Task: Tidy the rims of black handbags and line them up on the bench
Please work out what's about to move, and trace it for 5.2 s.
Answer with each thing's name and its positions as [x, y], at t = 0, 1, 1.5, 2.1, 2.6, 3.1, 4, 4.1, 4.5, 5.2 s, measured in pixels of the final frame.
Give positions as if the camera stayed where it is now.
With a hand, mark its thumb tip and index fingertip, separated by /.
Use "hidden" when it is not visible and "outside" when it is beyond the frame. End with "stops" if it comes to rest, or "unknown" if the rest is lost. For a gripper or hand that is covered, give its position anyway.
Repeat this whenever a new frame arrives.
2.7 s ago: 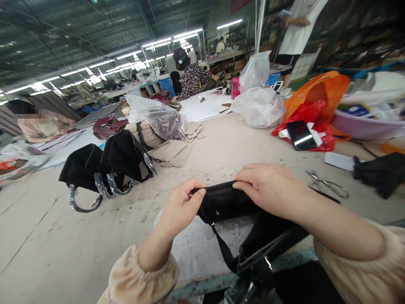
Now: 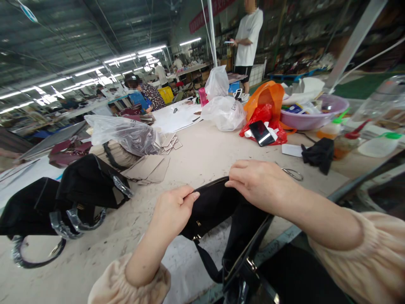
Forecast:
black handbag with strap: [231, 226] [228, 225] [233, 227] [238, 229] [239, 230] [238, 229] [233, 232] [229, 234] [215, 275] [212, 272]
left hand: [196, 193]/[193, 205] [196, 194]/[192, 206] [219, 190]/[214, 191] [218, 186]/[211, 198] [220, 189]/[214, 201] [230, 183]/[221, 194] [214, 176]/[211, 181] [205, 183]/[203, 189] [182, 204]/[178, 220] [151, 294]/outside
right hand: [228, 181]/[236, 184] [227, 175]/[232, 179] [231, 176]/[234, 179] [243, 179]/[247, 181] [244, 174]/[247, 179] [243, 173]/[245, 177] outside outside/[225, 303] outside [269, 230]/[243, 205]

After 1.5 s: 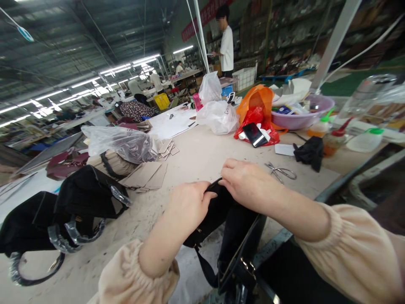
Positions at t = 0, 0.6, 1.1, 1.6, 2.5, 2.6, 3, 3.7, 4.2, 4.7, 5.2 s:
black handbag with strap: [227, 230] [230, 231] [231, 233] [231, 232] [226, 235] [222, 237] [209, 278] [206, 276] [200, 260] [206, 256] [206, 254]
left hand: [212, 194]/[208, 196] [211, 191]/[205, 203] [212, 194]/[208, 206] [222, 187]/[215, 198] [207, 181]/[205, 186] [199, 188]/[198, 194] [176, 211]/[173, 226] [147, 301]/outside [143, 281]/outside [209, 229]/[202, 220] [204, 218]/[202, 225]
right hand: [223, 180]/[226, 183] [234, 182]/[238, 185] [234, 178]/[238, 182] [234, 177]/[236, 181] outside outside outside [259, 231]/[234, 208] [251, 224]/[224, 197] [227, 225]/[219, 211] [230, 214]/[227, 207]

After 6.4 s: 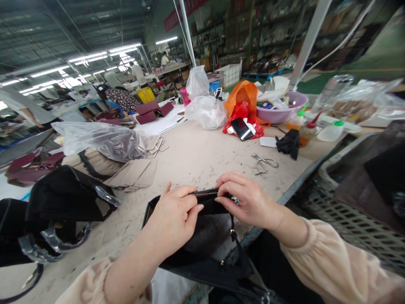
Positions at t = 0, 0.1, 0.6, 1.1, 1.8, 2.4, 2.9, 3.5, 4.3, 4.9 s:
black handbag with strap: [202, 236] [200, 236] [197, 236] [198, 233] [195, 232] [197, 229] [196, 229] [191, 231] [192, 231] [189, 229]
left hand: [197, 205]/[197, 214] [197, 204]/[195, 213] [195, 202]/[195, 213] [195, 198]/[193, 208] [193, 195]/[190, 205] [196, 192]/[192, 201] [195, 190]/[192, 199] [186, 193]/[179, 205] [184, 189]/[180, 199] [178, 189]/[172, 198]
right hand: [220, 200]/[220, 200] [219, 200]/[217, 198] [219, 199]/[216, 181] [217, 195]/[215, 194] [216, 197]/[210, 187] [209, 191]/[211, 195] [203, 199]/[204, 185] [203, 191]/[205, 196] [192, 190]/[193, 193] [193, 188]/[199, 194]

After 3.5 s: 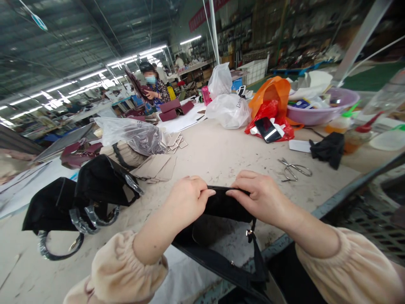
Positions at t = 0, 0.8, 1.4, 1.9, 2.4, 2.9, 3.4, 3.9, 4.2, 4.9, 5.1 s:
black handbag with strap: [216, 230] [217, 231] [214, 228] [213, 229] [215, 228] [214, 228] [209, 236] [212, 231] [212, 231] [213, 229] [213, 234]
left hand: [212, 191]/[204, 201] [209, 187]/[204, 196] [204, 185]/[197, 194] [203, 185]/[197, 192] [201, 185]/[196, 192] [202, 186]/[196, 193] [202, 199]/[196, 201] [196, 198]/[191, 186] [192, 186]/[188, 191] [191, 180]/[186, 188] [191, 181]/[186, 189]
right hand: [230, 191]/[232, 196] [218, 189]/[218, 192] [219, 186]/[224, 193] [214, 188]/[219, 188] [225, 191]/[224, 182] [228, 189]/[228, 190] [208, 188]/[211, 191] [210, 185]/[214, 189] [210, 184]/[214, 188] [208, 185]/[214, 190] [206, 186]/[212, 189]

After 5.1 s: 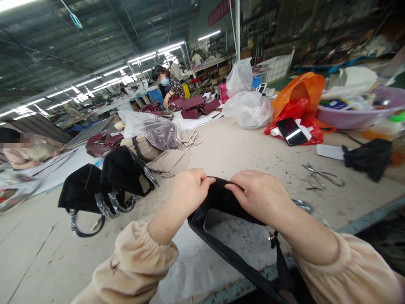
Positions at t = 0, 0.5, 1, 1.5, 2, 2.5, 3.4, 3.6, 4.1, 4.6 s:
black handbag with strap: [235, 235] [245, 232] [243, 235] [237, 234] [234, 236] [226, 236] [255, 286] [256, 279] [252, 277] [251, 266]
left hand: [213, 179]/[206, 186] [211, 182]/[204, 178] [207, 179]/[205, 180] [206, 177]/[203, 181] [202, 178]/[200, 182] [206, 192]/[191, 174] [229, 207]/[224, 197] [226, 205]/[223, 195] [220, 203]/[214, 208] [215, 196]/[213, 201]
right hand: [229, 185]/[234, 189] [227, 180]/[227, 184] [227, 180]/[228, 185] [224, 183]/[228, 189] [213, 180]/[218, 185] [211, 182]/[217, 185] [248, 208]/[255, 218] [248, 207]/[257, 219] [230, 204]/[242, 210] [227, 198]/[239, 206]

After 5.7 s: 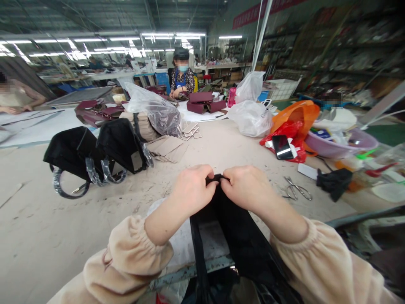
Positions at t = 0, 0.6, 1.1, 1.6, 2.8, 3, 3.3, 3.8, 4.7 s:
black handbag with strap: [233, 236] [227, 237] [224, 237] [229, 237] [229, 232] [228, 230] [230, 231] [225, 230] [226, 225]
left hand: [213, 182]/[210, 180] [212, 180]/[209, 181] [210, 183]/[207, 183] [213, 181]/[208, 181] [210, 176]/[207, 180] [209, 176]/[206, 179] [209, 175]/[207, 179] [207, 187]/[205, 171] [209, 177]/[209, 175]
right hand: [225, 179]/[227, 184] [223, 177]/[227, 184] [221, 177]/[224, 185] [223, 177]/[226, 185] [221, 175]/[222, 181] [221, 174]/[222, 182] [220, 179]/[217, 174] [217, 176]/[219, 180] [219, 173]/[223, 179]

